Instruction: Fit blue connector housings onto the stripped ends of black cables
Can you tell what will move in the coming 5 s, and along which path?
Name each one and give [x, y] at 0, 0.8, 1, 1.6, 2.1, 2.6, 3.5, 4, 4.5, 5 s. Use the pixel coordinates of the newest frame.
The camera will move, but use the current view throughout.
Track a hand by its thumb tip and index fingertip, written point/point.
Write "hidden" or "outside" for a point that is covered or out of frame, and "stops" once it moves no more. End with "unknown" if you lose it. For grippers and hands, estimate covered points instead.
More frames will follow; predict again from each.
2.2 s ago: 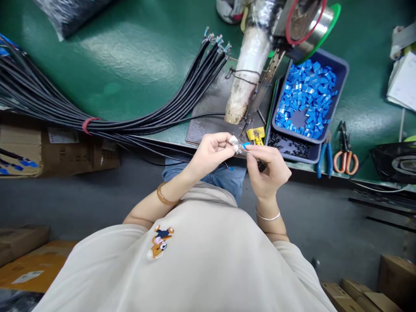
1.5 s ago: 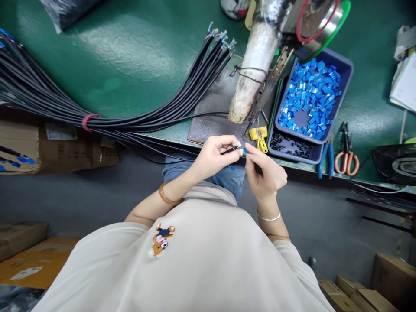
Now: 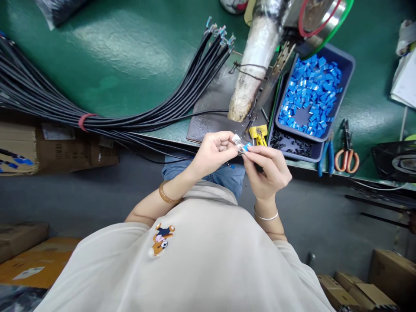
black cable with stripped end: [228, 146] [227, 139] [228, 136] [227, 136] [227, 138] [229, 147] [226, 142] [225, 147] [228, 141] [228, 139]
blue connector housing: [246, 147] [247, 136] [249, 134] [247, 133] [248, 135] [248, 140] [244, 144] [242, 146] [247, 139] [248, 136]
left hand: [244, 150]/[238, 151] [248, 141]/[240, 145] [249, 139]/[242, 143] [245, 140]/[240, 142] [240, 140]/[238, 145] [243, 147]/[240, 151] [240, 147]/[234, 147] [240, 148]/[238, 148] [240, 143]/[238, 143] [246, 140]/[237, 140]
right hand: [247, 155]/[247, 154] [249, 150]/[249, 155] [250, 148]/[250, 154] [248, 149]/[249, 155] [248, 147]/[250, 152] [248, 148]/[247, 148] [244, 157]/[244, 156] [247, 149]/[245, 150] [248, 148]/[249, 151] [249, 145]/[248, 149]

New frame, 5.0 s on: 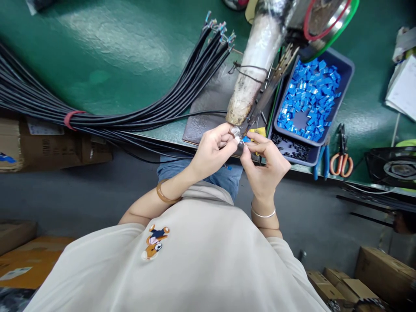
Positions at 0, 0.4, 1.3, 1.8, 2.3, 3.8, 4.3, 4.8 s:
black cable with stripped end: [226, 142] [224, 145] [223, 153] [224, 148] [226, 143] hidden hidden hidden
blue connector housing: [246, 140] [244, 143] [243, 151] [241, 146] [244, 140] hidden hidden hidden
black cable with stripped end: hidden hidden hidden hidden hidden [176, 168] [218, 161] [223, 159]
blue connector housing: hidden hidden hidden hidden hidden hidden [237, 159] [248, 155]
left hand: [244, 143]/[235, 143] [237, 145]/[234, 147] [238, 154]/[235, 156] [237, 148]/[236, 150] [237, 144]/[238, 144] [224, 200]/[225, 210] [234, 165]/[227, 168] [235, 160]/[232, 165]
right hand: [247, 148]/[245, 153] [244, 152]/[243, 157] [258, 150]/[258, 152] [246, 151]/[244, 154] [246, 147]/[245, 151] [271, 163]/[276, 166] [242, 159]/[244, 161] [252, 160]/[253, 155]

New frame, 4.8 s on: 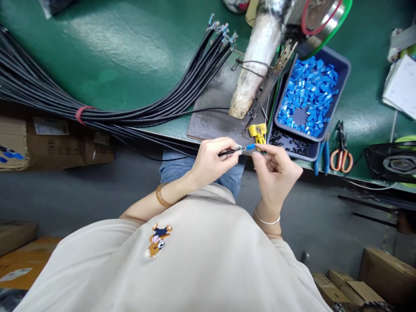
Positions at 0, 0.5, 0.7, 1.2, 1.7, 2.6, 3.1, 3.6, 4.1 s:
black cable with stripped end: [226, 153] [225, 151] [224, 148] [224, 144] [225, 139] [226, 136] [225, 144] [224, 150] [223, 149]
blue connector housing: [250, 148] [249, 145] [246, 145] [246, 143] [246, 133] [246, 133] [248, 144] stops
left hand: [238, 154]/[235, 158] [241, 152]/[236, 155] [240, 150]/[236, 155] [243, 147]/[235, 151] [245, 138]/[241, 140] [244, 136]/[240, 139] [241, 146]/[232, 148] [241, 151]/[236, 151] [240, 149]/[239, 149]
right hand: [254, 153]/[255, 147] [244, 152]/[244, 155] [265, 151]/[264, 150] [249, 153]/[250, 153] [251, 146]/[252, 151] [251, 143]/[251, 147] [258, 146]/[255, 146] [245, 150]/[245, 149] [268, 147]/[266, 151]

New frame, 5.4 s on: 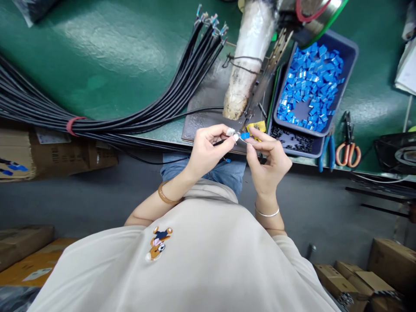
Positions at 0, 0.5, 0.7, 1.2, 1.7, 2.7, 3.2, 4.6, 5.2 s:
left hand: [244, 137]/[235, 143] [242, 134]/[237, 140] [241, 136]/[236, 141] [243, 137]/[235, 141] [242, 138]/[235, 142] [237, 137]/[238, 139] [236, 142]/[237, 145] [231, 142]/[238, 139] [230, 141]/[237, 136]

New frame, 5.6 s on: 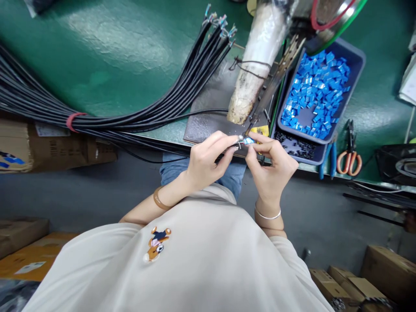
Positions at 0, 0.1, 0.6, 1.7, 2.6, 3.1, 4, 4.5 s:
black cable with stripped end: [210, 109] [210, 109] [210, 109] [214, 114] [218, 155] [237, 155] [231, 152] [231, 155]
thin silver solder wire: hidden hidden hidden [325, 147] [300, 107] [255, 137] [252, 141] [257, 143]
left hand: [234, 148]/[241, 143] [232, 148]/[240, 147] [230, 146]/[239, 146] [214, 115]/[213, 110] [235, 157]/[227, 158] [243, 159]/[235, 161] [242, 156]/[235, 158] [241, 159]/[236, 161]
right hand: [251, 150]/[249, 152] [249, 150]/[249, 152] [247, 147]/[248, 151] [357, 173]/[337, 157] [302, 145]/[306, 145] [252, 154]/[251, 152] [245, 158]/[243, 156] [245, 160]/[243, 160]

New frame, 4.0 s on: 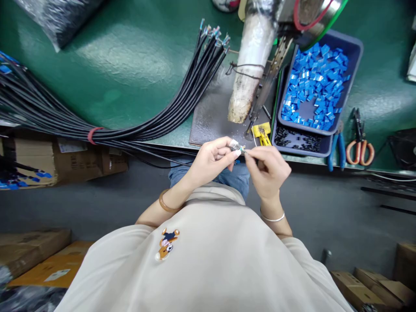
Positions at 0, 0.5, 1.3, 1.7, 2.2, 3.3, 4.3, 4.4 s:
black cable with stripped end: [234, 150] [235, 153] [235, 152] [235, 152] [235, 155] [233, 191] [228, 143] [229, 143]
thin silver solder wire: [254, 139] [259, 140] [249, 139] [249, 139] [253, 138] [287, 122] [303, 92] [297, 97]
left hand: [246, 153]/[239, 156] [245, 156]/[240, 159] [243, 151]/[238, 156] [243, 154]/[240, 157] [243, 158]/[238, 162] [240, 198]/[234, 203] [238, 145]/[235, 146] [239, 145]/[235, 146]
right hand: [249, 155]/[247, 154] [249, 157]/[247, 157] [247, 152]/[248, 150] [247, 152]/[248, 149] [246, 155]/[245, 154] [304, 157]/[310, 144] [315, 124]/[322, 127] [305, 131]/[313, 135]

